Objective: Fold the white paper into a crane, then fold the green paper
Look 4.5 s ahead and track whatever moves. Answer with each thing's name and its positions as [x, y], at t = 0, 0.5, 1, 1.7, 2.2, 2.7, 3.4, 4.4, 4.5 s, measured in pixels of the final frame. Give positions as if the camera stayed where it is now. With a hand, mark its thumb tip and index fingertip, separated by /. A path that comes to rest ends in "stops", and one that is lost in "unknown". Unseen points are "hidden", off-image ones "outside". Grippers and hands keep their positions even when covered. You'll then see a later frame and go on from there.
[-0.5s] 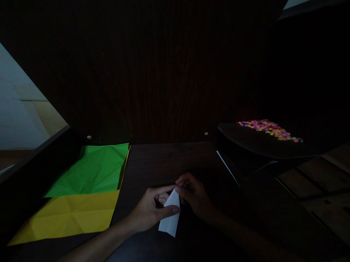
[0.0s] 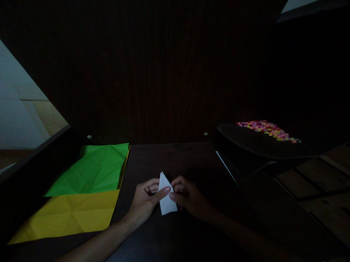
white folded origami paper: [167, 194] [171, 188] [173, 195] [175, 203] [175, 198] [175, 194] [175, 195] [175, 193] [173, 200]
left hand: [171, 189]/[169, 187] [174, 193]/[173, 185] [176, 200]/[179, 186] [176, 208]/[176, 182] [179, 205]/[175, 203] [176, 199]/[174, 201] [176, 202]/[173, 203] [176, 200]/[173, 199] [172, 195]/[172, 196]
right hand: [170, 196]/[172, 190] [174, 188]/[177, 185] [173, 187]/[180, 195] [173, 186]/[174, 195] [178, 180]/[182, 192] [171, 193]/[172, 199] [171, 191]/[179, 205] [178, 191]/[181, 199] [172, 204]/[173, 196]

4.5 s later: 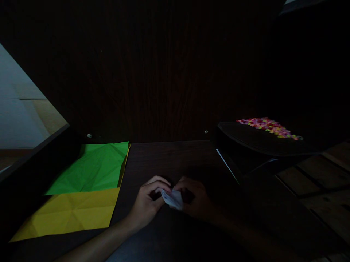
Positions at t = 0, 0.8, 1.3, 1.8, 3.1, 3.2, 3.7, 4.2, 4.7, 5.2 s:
white folded origami paper: [173, 199] [172, 202] [169, 190] [171, 192] [171, 199] [171, 198] [171, 198] [173, 200] [172, 200] [169, 203]
left hand: [172, 194]/[172, 194] [171, 191]/[166, 174] [168, 187]/[161, 175] [170, 189]/[164, 176] [171, 190]/[156, 186] [171, 189]/[155, 186] [170, 188]/[158, 185] [173, 195]/[165, 181] [174, 198]/[163, 183] [172, 191]/[168, 179]
right hand: [172, 202]/[173, 195] [179, 194]/[173, 197] [181, 191]/[168, 183] [174, 188]/[173, 175] [173, 189]/[172, 180] [173, 189]/[172, 179] [170, 193]/[174, 181] [173, 189]/[177, 181] [173, 191]/[176, 182] [171, 193]/[174, 185]

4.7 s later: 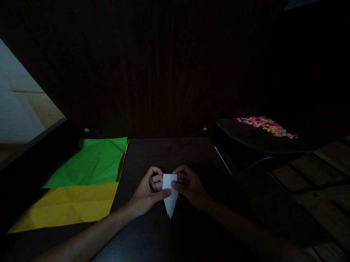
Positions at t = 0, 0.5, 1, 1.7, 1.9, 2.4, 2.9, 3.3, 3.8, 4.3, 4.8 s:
white folded origami paper: [171, 194] [167, 197] [167, 200] [168, 201] [170, 201] [169, 189] [169, 180] stops
left hand: [172, 192]/[161, 177] [171, 185]/[166, 173] [169, 185]/[166, 183] [169, 181]/[167, 180] [170, 184]/[169, 180] [165, 176]/[165, 171] [161, 175]/[161, 174] [168, 182]/[166, 173] [168, 183]/[162, 171] [169, 182]/[166, 170] [163, 177]/[163, 166]
right hand: [171, 185]/[175, 176] [169, 187]/[173, 180] [168, 191]/[171, 182] [167, 193]/[171, 182] [167, 193]/[171, 182] [167, 192]/[172, 175] [172, 182]/[175, 172] stops

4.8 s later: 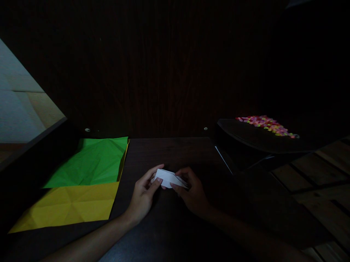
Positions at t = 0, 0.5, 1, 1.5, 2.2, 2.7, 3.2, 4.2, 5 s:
white folded origami paper: [169, 179] [170, 179] [170, 180] [169, 182] [171, 182] [170, 181] [174, 189] [172, 179] [170, 171]
left hand: [163, 177]/[164, 166] [165, 180]/[162, 162] [168, 183]/[163, 166] [169, 185]/[167, 171] [168, 185]/[164, 168] [166, 183]/[163, 168] [174, 197]/[173, 179] [173, 188]/[171, 185] [169, 181]/[165, 169]
right hand: [173, 183]/[177, 176] [174, 183]/[178, 175] [175, 183]/[180, 178] [173, 185]/[169, 187] [174, 179]/[183, 174] [177, 174]/[184, 167] [180, 170]/[185, 165] [172, 180]/[176, 183] [172, 182]/[176, 166]

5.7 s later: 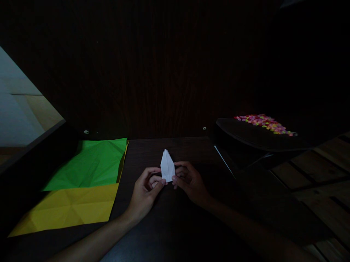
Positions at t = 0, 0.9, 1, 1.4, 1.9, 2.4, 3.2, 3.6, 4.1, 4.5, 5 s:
white folded origami paper: [167, 167] [168, 173] [168, 172] [168, 175] [168, 176] [169, 178] [169, 180] [169, 180] [169, 179] [169, 181] [168, 185]
left hand: [167, 181]/[162, 172] [166, 182]/[164, 181] [166, 182]/[165, 181] [163, 179]/[164, 181] [168, 182]/[163, 177] [167, 181]/[162, 182] [168, 183]/[158, 180] [167, 181]/[157, 178] [167, 181]/[158, 172] [172, 185]/[170, 185] [169, 185]/[167, 192]
right hand: [173, 178]/[174, 166] [174, 177]/[173, 176] [176, 177]/[174, 176] [174, 176]/[174, 179] [174, 178]/[178, 174] [174, 178]/[181, 177] [171, 180]/[177, 185] [171, 180]/[176, 186] [171, 179]/[176, 186] [171, 181]/[177, 189] [170, 184]/[177, 194]

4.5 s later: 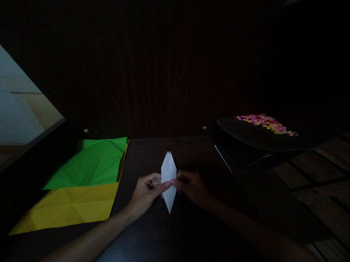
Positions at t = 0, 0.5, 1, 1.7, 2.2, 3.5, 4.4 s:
left hand: [172, 184]/[170, 184] [169, 185]/[167, 191] [167, 180]/[167, 191] [169, 181]/[170, 181] [166, 183]/[174, 182] [165, 179]/[162, 160] [163, 180]/[169, 175]
right hand: [172, 181]/[177, 188] [171, 183]/[177, 193] [173, 178]/[178, 187] [174, 181]/[173, 181] [172, 182]/[179, 172] [173, 178]/[172, 164] [176, 178]/[171, 178]

